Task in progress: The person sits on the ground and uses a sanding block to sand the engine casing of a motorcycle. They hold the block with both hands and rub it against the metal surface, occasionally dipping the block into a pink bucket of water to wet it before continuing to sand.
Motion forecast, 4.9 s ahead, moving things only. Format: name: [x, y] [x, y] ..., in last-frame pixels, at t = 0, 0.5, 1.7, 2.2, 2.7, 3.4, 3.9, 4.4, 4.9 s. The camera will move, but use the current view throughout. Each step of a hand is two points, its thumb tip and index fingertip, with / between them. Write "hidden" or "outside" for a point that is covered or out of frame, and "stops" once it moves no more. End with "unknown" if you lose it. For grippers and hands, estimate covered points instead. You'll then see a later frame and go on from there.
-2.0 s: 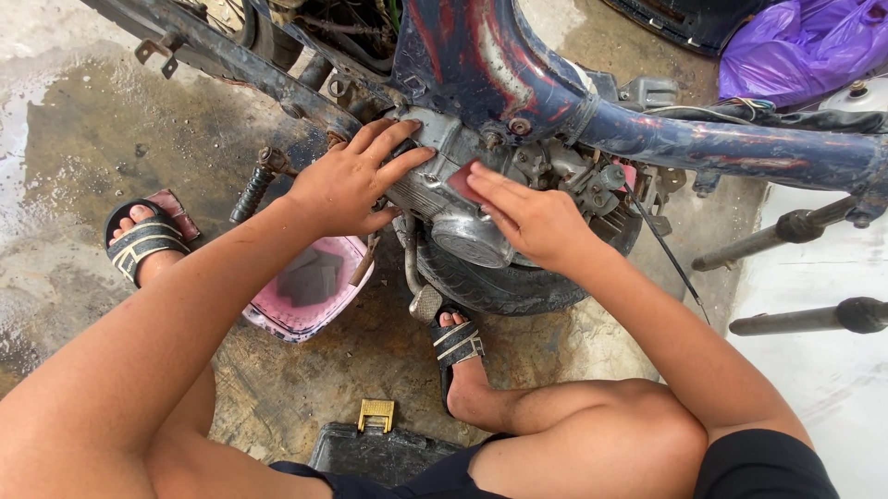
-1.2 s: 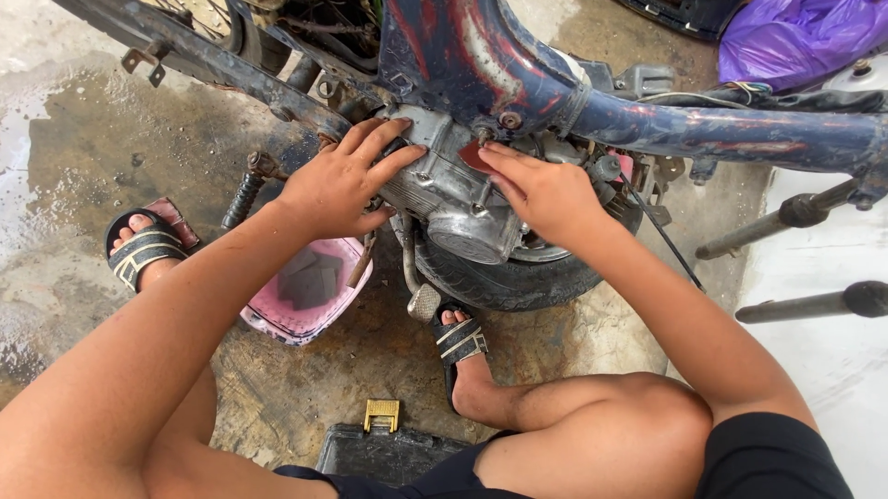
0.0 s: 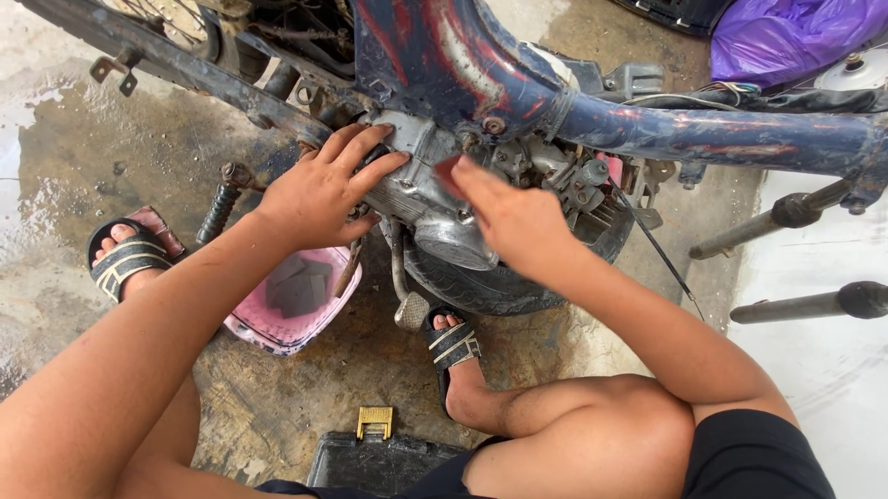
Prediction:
right hand: [486, 203]/[461, 161] [476, 204]/[453, 173] [458, 211]/[453, 166] [465, 208]/[448, 168] [469, 205]/[454, 168] [493, 195]/[466, 170] [490, 196]/[464, 173] stops

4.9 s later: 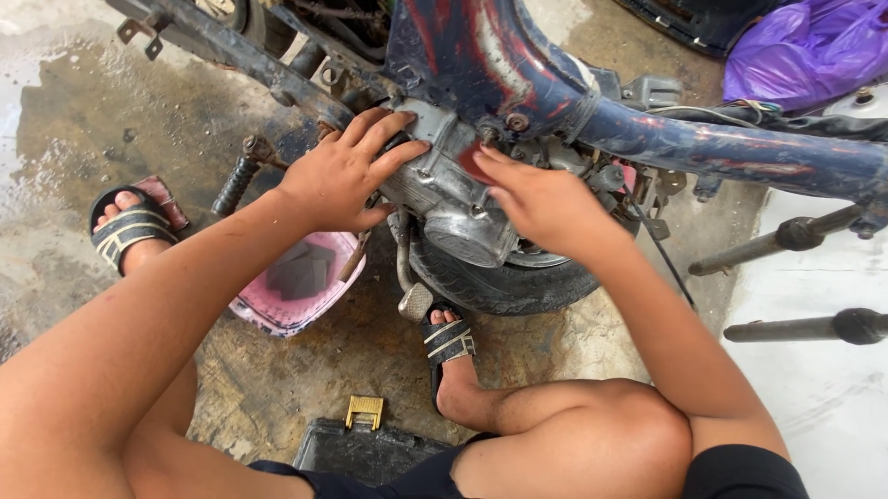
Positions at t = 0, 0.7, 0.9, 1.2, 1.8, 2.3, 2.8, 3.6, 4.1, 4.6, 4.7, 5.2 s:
small reddish-brown sandpaper piece: [475, 162] [471, 161] [478, 161] [478, 171] [474, 159] [468, 174] [476, 201] [484, 190] [470, 180] [471, 176] [481, 157] [479, 162]
left hand: [386, 208]/[422, 143] [390, 208]/[423, 144] [389, 208]/[423, 143] [388, 208]/[423, 142] [386, 208]/[423, 143] [387, 209]/[423, 142] [463, 217]/[469, 157] [481, 211]/[473, 157] [447, 208]/[451, 146] stops
right hand: [504, 193]/[477, 163] [502, 195]/[474, 160] [506, 190]/[481, 158] [497, 202]/[474, 164] [487, 198]/[470, 166] [489, 197]/[475, 166] [497, 238]/[479, 197] [518, 215]/[491, 175] [515, 208]/[487, 162] [503, 199]/[487, 162] [502, 196]/[487, 158] [510, 198]/[485, 160]

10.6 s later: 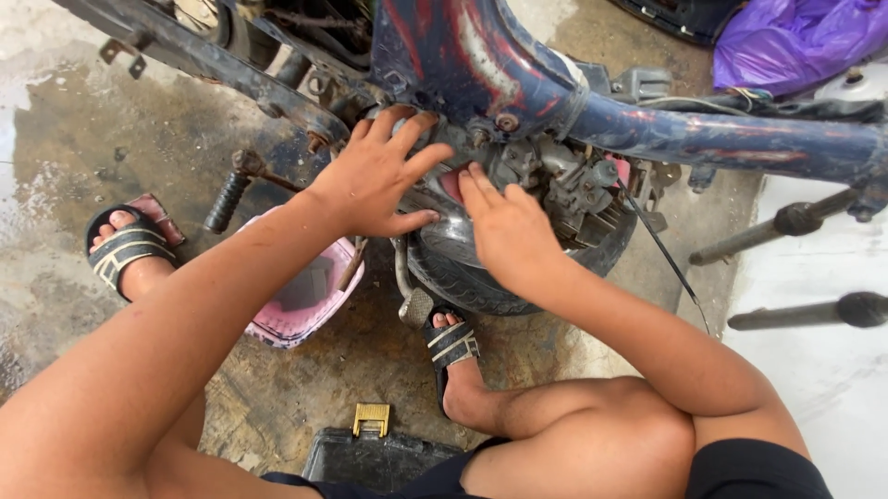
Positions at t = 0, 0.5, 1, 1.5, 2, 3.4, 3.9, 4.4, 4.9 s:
small reddish-brown sandpaper piece: [454, 186] [462, 184] hidden hidden hidden hidden [436, 145] [439, 151] [427, 128]
left hand: [435, 213]/[445, 150] [450, 207]/[461, 162] [454, 206]/[462, 159] [452, 185]/[466, 147] [459, 209]/[472, 155] [457, 237]/[445, 147] [435, 253]/[414, 178] [426, 196]/[401, 129] [416, 193]/[401, 144]
right hand: [483, 207]/[465, 172] [479, 212]/[467, 165] [471, 219]/[464, 164] [474, 208]/[473, 160] [477, 211]/[476, 164] [455, 204]/[456, 157] [446, 181]/[438, 142] [454, 189]/[448, 146] [447, 198]/[438, 135]

